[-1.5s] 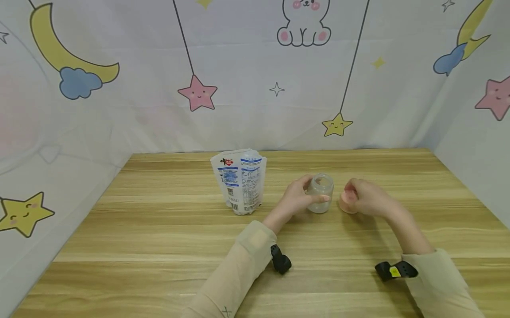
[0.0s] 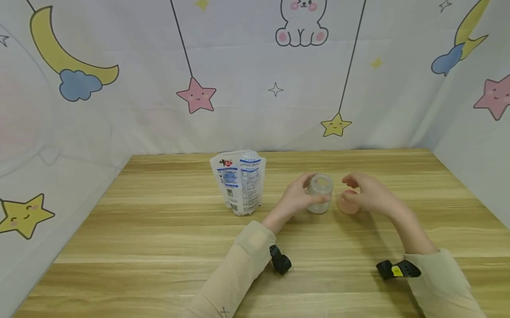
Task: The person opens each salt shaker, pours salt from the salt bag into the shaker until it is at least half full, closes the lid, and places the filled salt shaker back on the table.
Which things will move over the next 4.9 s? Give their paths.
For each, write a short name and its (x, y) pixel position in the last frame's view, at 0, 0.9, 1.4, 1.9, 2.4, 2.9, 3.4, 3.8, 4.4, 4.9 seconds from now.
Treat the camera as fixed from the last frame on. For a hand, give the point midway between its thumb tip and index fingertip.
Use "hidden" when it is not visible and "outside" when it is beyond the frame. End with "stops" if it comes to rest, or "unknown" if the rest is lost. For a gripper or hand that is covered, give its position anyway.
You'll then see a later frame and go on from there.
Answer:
left hand: (317, 184) (318, 174) (316, 163) (317, 156) (312, 157) (296, 162) (282, 168) (270, 167) (249, 162) (235, 159)
right hand: (335, 187) (335, 174) (332, 168) (327, 161) (316, 162) (302, 166) (284, 171) (275, 173) (266, 171) (258, 174)

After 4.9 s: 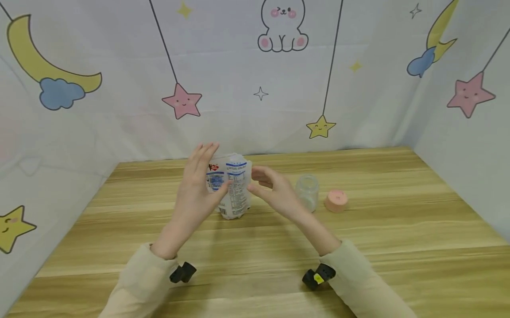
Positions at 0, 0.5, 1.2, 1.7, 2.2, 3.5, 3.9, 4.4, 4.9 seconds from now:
white and blue salt bag: (229, 186) (229, 186) (227, 187) (227, 186) (227, 187) (227, 188) (230, 186) (233, 183) (241, 178)
left hand: (221, 163) (209, 166) (217, 184) (221, 189) (223, 194) (227, 204) (228, 203) (228, 201) (228, 196)
right hand: (245, 176) (242, 177) (241, 174) (240, 174) (240, 174) (241, 176) (243, 175) (248, 172) (255, 169)

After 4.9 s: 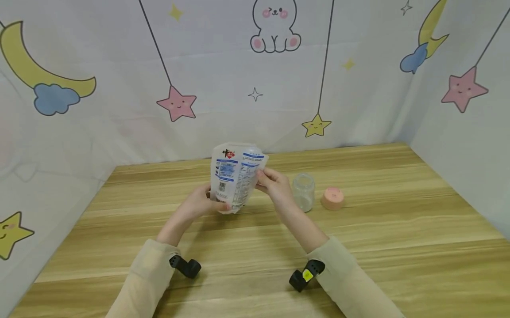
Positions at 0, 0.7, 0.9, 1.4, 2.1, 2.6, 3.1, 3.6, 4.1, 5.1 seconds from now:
white and blue salt bag: (237, 178) (240, 177) (242, 177) (243, 176) (245, 174) (245, 172) (248, 170) (253, 167) (256, 164) (261, 163)
left hand: (225, 197) (225, 196) (225, 195) (225, 192) (223, 190) (223, 189) (224, 186) (225, 179) (226, 174) (229, 169)
right hand: (250, 170) (254, 171) (255, 173) (256, 173) (259, 174) (260, 173) (262, 173) (265, 173) (268, 173) (271, 171)

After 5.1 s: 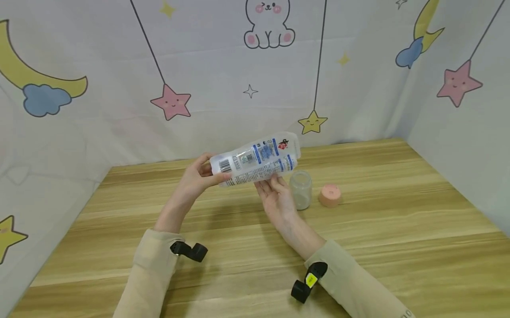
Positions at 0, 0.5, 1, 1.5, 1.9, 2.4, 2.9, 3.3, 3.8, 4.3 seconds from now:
white and blue salt bag: (257, 161) (258, 159) (261, 157) (263, 156) (264, 155) stops
left hand: (225, 167) (226, 163) (228, 159) (228, 156) (229, 154) (231, 151) stops

